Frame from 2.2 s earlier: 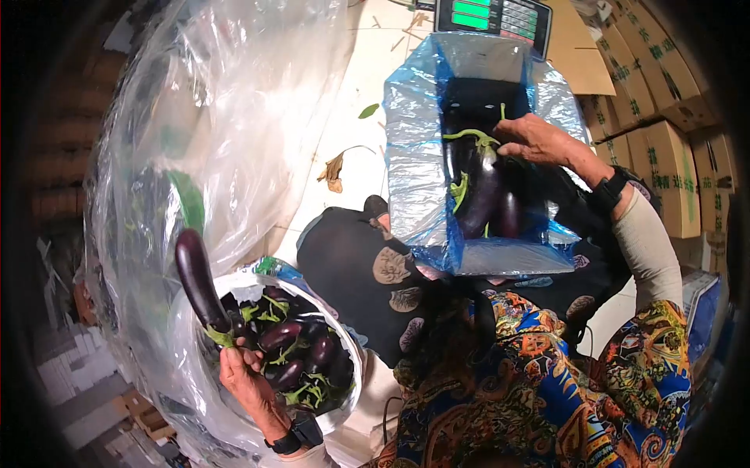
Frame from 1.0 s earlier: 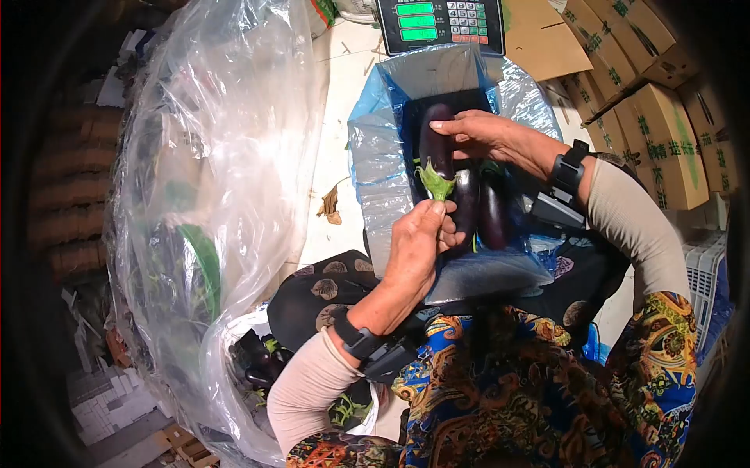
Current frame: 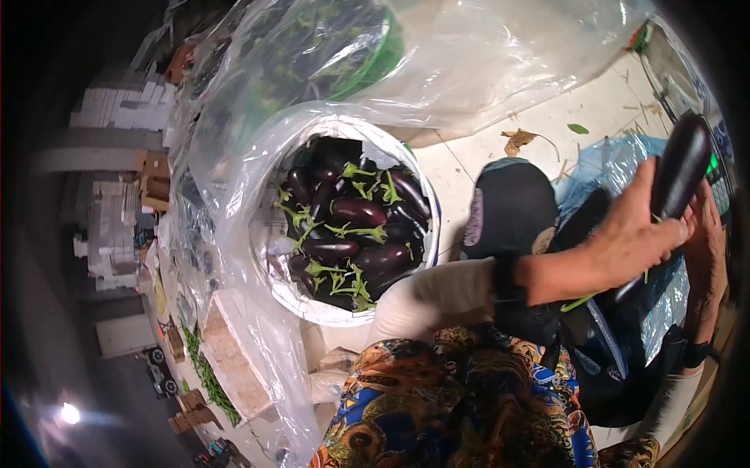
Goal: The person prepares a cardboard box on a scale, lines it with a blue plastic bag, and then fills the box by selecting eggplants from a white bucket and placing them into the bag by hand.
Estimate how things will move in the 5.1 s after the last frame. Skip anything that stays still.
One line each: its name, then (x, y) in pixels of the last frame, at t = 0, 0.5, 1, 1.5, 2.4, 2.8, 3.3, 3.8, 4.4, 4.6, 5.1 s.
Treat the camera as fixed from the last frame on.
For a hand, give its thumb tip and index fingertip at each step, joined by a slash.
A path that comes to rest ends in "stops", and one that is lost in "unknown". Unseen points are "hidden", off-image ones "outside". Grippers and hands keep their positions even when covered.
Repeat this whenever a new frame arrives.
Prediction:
slender purple eggplant: (681, 167) (357, 229) hidden hidden hidden hidden hidden hidden hidden hidden hidden
dark eggplant with long straight stem: (334, 156) (334, 156) (337, 152) (385, 128) (675, 233) (649, 221) (636, 218) (636, 218) (649, 219) (653, 223) (660, 231)
left hand: (683, 234)/(669, 183) (361, 254)/(343, 231) (358, 165)/(362, 166) (378, 215)/(405, 197) (624, 293)/(625, 278) (616, 286)/(621, 274) (605, 297)/(618, 285) (621, 297)/(643, 297) (622, 255)/(621, 255) stops
right hand: (698, 199)/(685, 170) (637, 213)/(638, 206) (640, 229)/(641, 224) (640, 217)/(635, 211) (684, 202)/(671, 204) (657, 197)/(662, 213) (653, 236)/(662, 224) (642, 240)/(649, 239) (641, 245)/(642, 249) (641, 241)/(645, 247) (635, 250)/(641, 237)

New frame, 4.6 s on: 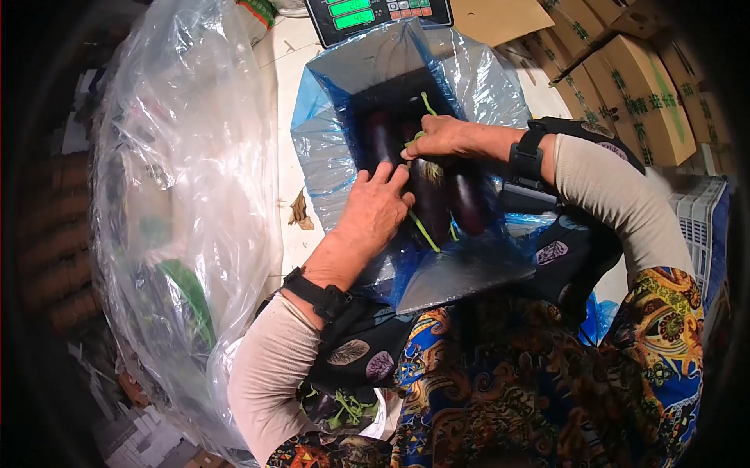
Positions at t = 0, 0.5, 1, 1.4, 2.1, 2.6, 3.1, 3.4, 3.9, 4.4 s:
dark eggplant with long straight stem: (381, 143) (387, 143) (397, 150) stops
large eggplant with curved stem: (430, 199) (429, 200) (437, 145) (421, 163) (418, 176) (411, 186) (418, 185) (403, 189) (326, 211) (316, 196)
left hand: (402, 203)/(406, 196) (399, 206)/(407, 197) (461, 202)/(429, 145) (419, 207)/(432, 177) (391, 171)/(404, 164) (355, 158)/(429, 168) (407, 178)/(415, 157) (384, 184)/(409, 160) (260, 169)/(367, 150) (315, 165)/(326, 146)
right hand: (405, 157)/(427, 138) (416, 167)/(417, 135) (422, 96)/(445, 91) (438, 71)/(437, 84) (419, 62)/(442, 75) (423, 89)/(397, 89) (397, 79)/(399, 110) (401, 63)/(381, 101) (395, 108)/(394, 126) (403, 123)/(407, 133)

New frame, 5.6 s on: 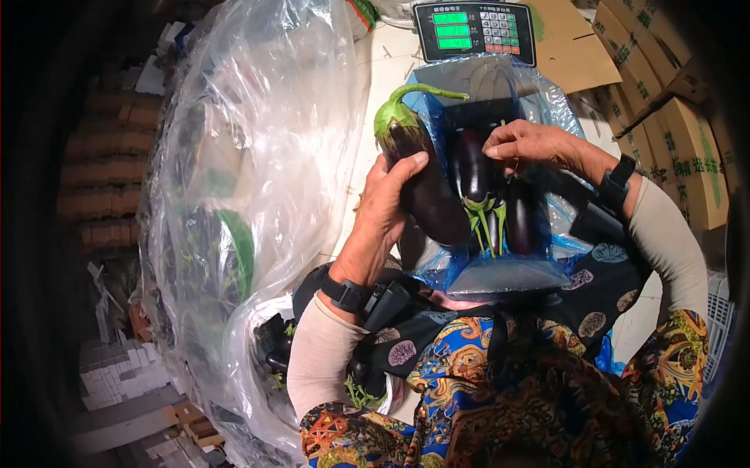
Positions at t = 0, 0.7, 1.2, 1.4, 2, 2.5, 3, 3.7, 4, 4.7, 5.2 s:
slender purple eggplant: hidden hidden (333, 355) (333, 355) (333, 355) (333, 355) (333, 355) (333, 355) (333, 355) (334, 353) (264, 303)
dark eggplant with long straight stem: (472, 165) (472, 165) (466, 164) (464, 163) (457, 162) (456, 168) (474, 194) (493, 223) (490, 224) (473, 214) (481, 222)
large eggplant with curved stem: (422, 178) (241, 360) (320, 443) outside hidden hidden hidden hidden hidden hidden hidden
left hand: (425, 158)/(418, 143) (219, 358)/(220, 346) (313, 442)/(308, 426) outside/(354, 455) (395, 448)/(399, 447) (362, 371)/(364, 365) (371, 354)/(373, 350) (374, 353)/(376, 349) (373, 353)/(375, 352) (335, 368)/(323, 367) (281, 313)/(257, 298)
right hand: (488, 153)/(490, 158) (491, 163)/(495, 150) (478, 147)/(482, 144) (464, 143)/(473, 149) (450, 170)/(472, 146) (448, 166)/(464, 159) (493, 197)/(470, 171) (507, 222)/(479, 224) (506, 234)/(474, 233) (497, 245)/(466, 242) (490, 185)/(481, 155)

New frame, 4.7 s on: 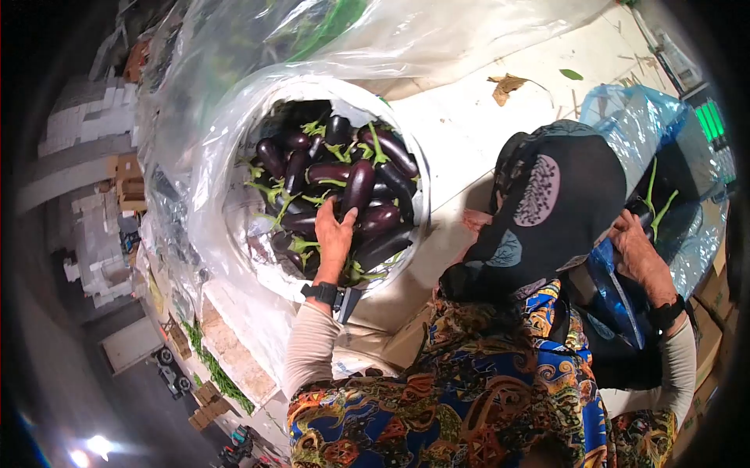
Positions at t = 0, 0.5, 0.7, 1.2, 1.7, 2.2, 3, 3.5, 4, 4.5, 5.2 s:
slender purple eggplant: (356, 192) (395, 74) (626, 152) (625, 218) (596, 210) (606, 211) (624, 214) (618, 217) (618, 217) (618, 217) hidden
left hand: (350, 212)/(334, 200) (432, 108)/(416, 57) (651, 133)/(688, 137) (655, 222)/(661, 232) (618, 216)/(622, 218) (641, 232)/(649, 229) (677, 220)/(690, 212) (695, 207)/(707, 195) (349, 66)/(351, 64) (320, 209)/(318, 204) (330, 151)/(313, 146)
right hand: (619, 260)/(605, 231) (648, 219)/(658, 194) (643, 207)/(651, 187) (652, 196)/(648, 188) (647, 194)/(645, 176) (648, 192)/(649, 191) (720, 250)/(720, 240) (714, 246)/(714, 236) (690, 236)/(690, 223) (681, 215)/(680, 202) (680, 225)/(679, 214)

